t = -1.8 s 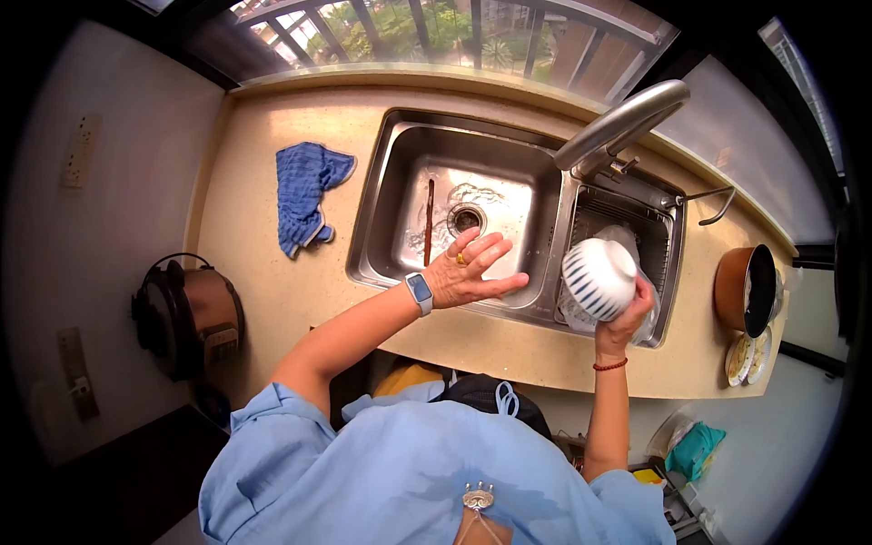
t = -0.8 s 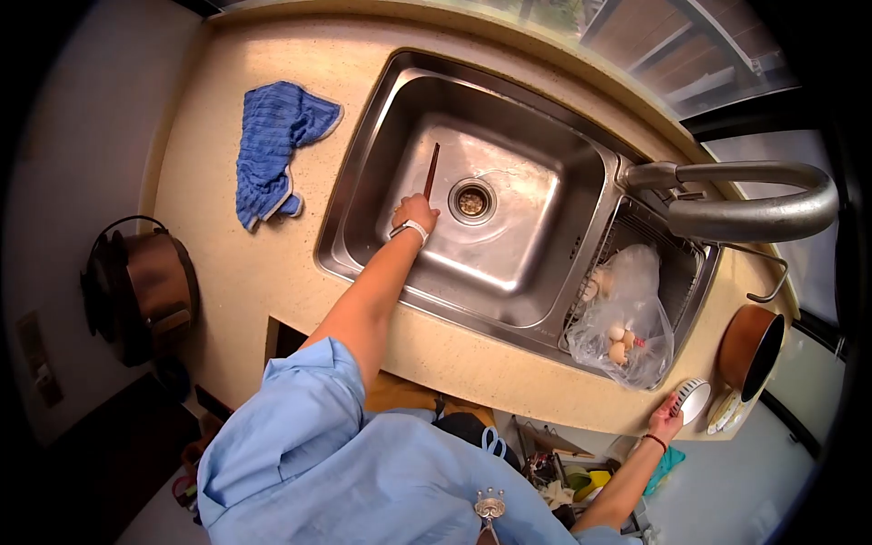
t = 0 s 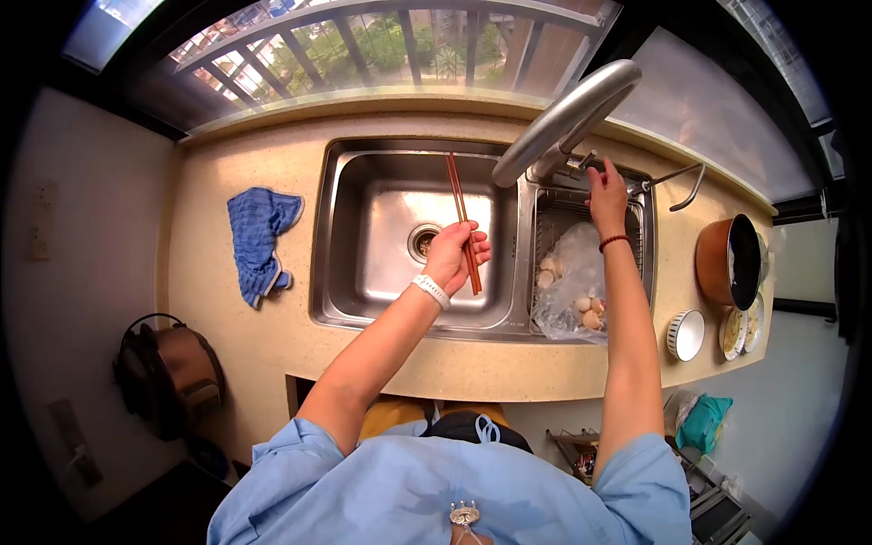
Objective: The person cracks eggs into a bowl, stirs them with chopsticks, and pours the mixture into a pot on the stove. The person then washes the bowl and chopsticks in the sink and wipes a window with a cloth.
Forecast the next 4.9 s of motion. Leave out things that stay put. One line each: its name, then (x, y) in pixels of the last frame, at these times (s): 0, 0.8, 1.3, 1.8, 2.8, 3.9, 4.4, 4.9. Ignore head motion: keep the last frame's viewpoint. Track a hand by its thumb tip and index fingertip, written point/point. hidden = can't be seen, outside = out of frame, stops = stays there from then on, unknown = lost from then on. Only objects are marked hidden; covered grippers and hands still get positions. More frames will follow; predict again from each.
pair of reddish-brown chopsticks: (465, 223) (496, 222) (489, 220) (502, 231) (510, 233) (471, 234) (470, 238) (694, 335)
left hand: (466, 223)/(474, 227) (497, 216)/(504, 217) (495, 217)/(500, 219) (486, 194)/(498, 202) (486, 194)/(497, 198) (493, 177)/(502, 182) (454, 178)/(464, 179) (397, 208)/(389, 196)
right hand: (594, 171)/(600, 164) (590, 154)/(594, 156) (517, 232)/(512, 250) (516, 265)/(508, 284) (514, 260)/(513, 262) (576, 181)/(592, 171) (476, 258)/(475, 252) (692, 336)/(696, 334)

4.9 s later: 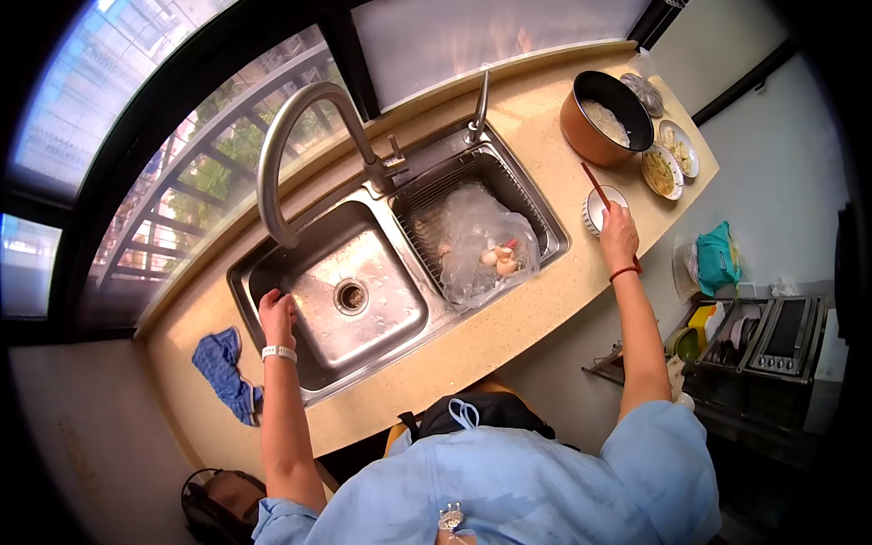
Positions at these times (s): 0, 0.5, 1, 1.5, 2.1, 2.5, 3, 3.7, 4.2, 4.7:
blue cloth with white trim: (226, 372) (220, 363) (325, 321) (542, 139) (545, 164) (546, 165) (543, 156) (459, 159) (425, 149) (410, 178)
left hand: (288, 293)/(280, 288) (242, 383)/(209, 385) (322, 348)/(316, 325) (373, 322)/(363, 301) (333, 356)/(326, 346) (338, 351)/(332, 341) (346, 348)/(338, 337) (312, 402)/(282, 386) (317, 424)/(277, 406) (316, 422)/(277, 404)
right hand: (604, 211)/(608, 206) (606, 206)/(617, 191) (368, 315)/(364, 271) (541, 154)/(536, 134) (547, 188)/(541, 173) (547, 189)/(545, 176) (536, 162)/(536, 153) (472, 142)/(464, 129) (414, 149)/(423, 142) (419, 158)/(419, 151)

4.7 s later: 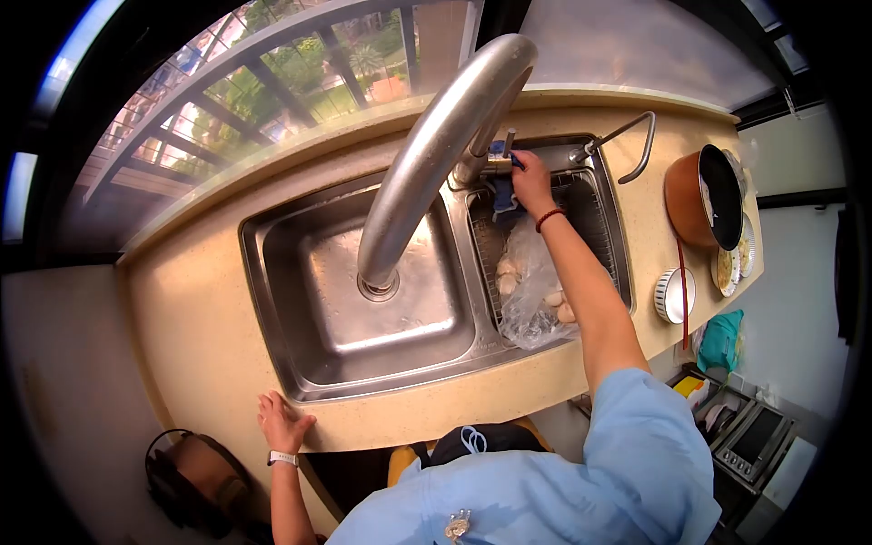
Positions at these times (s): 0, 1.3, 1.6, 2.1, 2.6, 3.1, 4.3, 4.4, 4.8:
blue cloth with white trim: (504, 177) (483, 349) (380, 273) (339, 182) (358, 176) (248, 283) (234, 283) (266, 242) (434, 190)
left hand: (314, 418)/(273, 388) (305, 414)/(268, 389) (261, 395)/(223, 375) stops
right hand: (524, 159)/(526, 151) (468, 364)/(467, 357) (406, 253)/(409, 237) (335, 180)/(343, 181) (353, 174)/(356, 176) (252, 295)/(253, 280) (248, 309)/(232, 302) (267, 255)/(254, 248) (432, 204)/(418, 188)

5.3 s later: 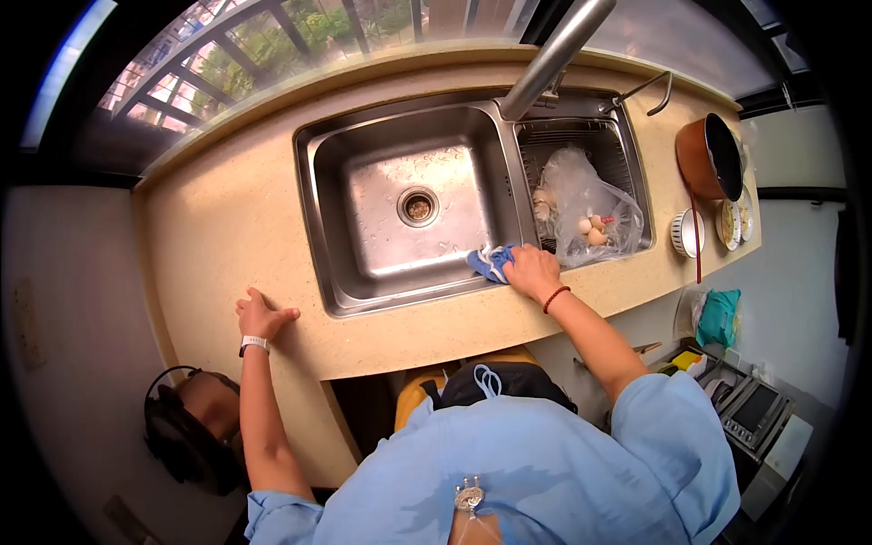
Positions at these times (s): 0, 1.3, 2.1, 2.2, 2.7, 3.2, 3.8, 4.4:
blue cloth with white trim: (493, 263) (479, 163) (493, 143) (481, 151) (480, 151) (484, 159) (451, 170) (456, 220)
left hand: (298, 316)/(251, 292) (465, 151)/(463, 137) (463, 137)/(480, 143) (443, 139)/(471, 141) (458, 129)/(467, 126) (452, 146)/(476, 143) (461, 162)/(455, 171) (432, 177)/(469, 186)
right hand: (508, 262)/(514, 259) (553, 74)/(551, 67) (494, 131)/(490, 122) (475, 154)/(483, 132) (538, 98)/(541, 97) (489, 155)/(498, 116) (456, 156)/(445, 165) (448, 222)/(459, 182)

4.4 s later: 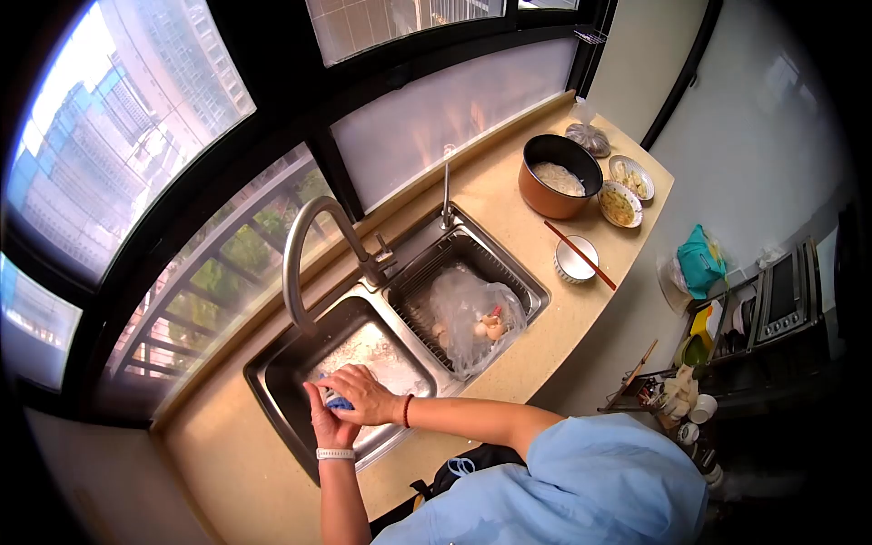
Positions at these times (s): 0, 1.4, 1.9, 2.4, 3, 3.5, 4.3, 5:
blue cloth with white trim: (337, 401) hidden (338, 406) (310, 406) (251, 442) (262, 442) (208, 459) (112, 356)
left hand: (307, 382)/(337, 374) (346, 406)/(336, 419) (339, 413)/(319, 403) (297, 446)/(294, 440) (216, 432)/(220, 411) (241, 456)/(240, 440) (194, 441)/(177, 435) (107, 309)/(100, 310)
right hand: (333, 404)/(323, 377) (328, 392)/(325, 401) (327, 389)/(326, 399) (271, 360)/(269, 359) (196, 373)/(209, 392) (259, 386)/(260, 381) (302, 480)/(276, 469) (285, 410)/(286, 402)

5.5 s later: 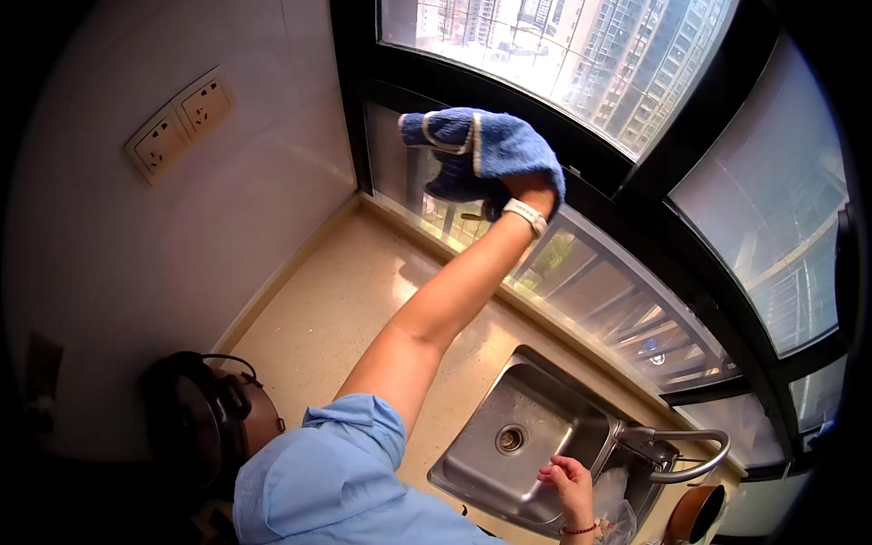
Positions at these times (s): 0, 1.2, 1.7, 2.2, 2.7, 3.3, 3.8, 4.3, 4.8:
blue cloth with white trim: (484, 155) (623, 248) (655, 260) (707, 312) (725, 349) (752, 387) (775, 428) (782, 421) (779, 412)
left hand: (532, 144)/(517, 133) (655, 253)/(656, 231) (674, 280)/(692, 253) (714, 328)/(727, 312) (727, 352)/(735, 346) (752, 396)/(762, 386) (773, 438)/(783, 442) (780, 432)/(788, 426) (771, 426)/(779, 421)
right hand: (554, 466)/(551, 458) (535, 457)/(532, 449) (547, 486)/(542, 478) (564, 515)/(560, 507) (585, 536)/(585, 528) (605, 534)/(604, 527) (606, 538)/(604, 531) (607, 539)/(604, 532) (601, 542)/(599, 535)

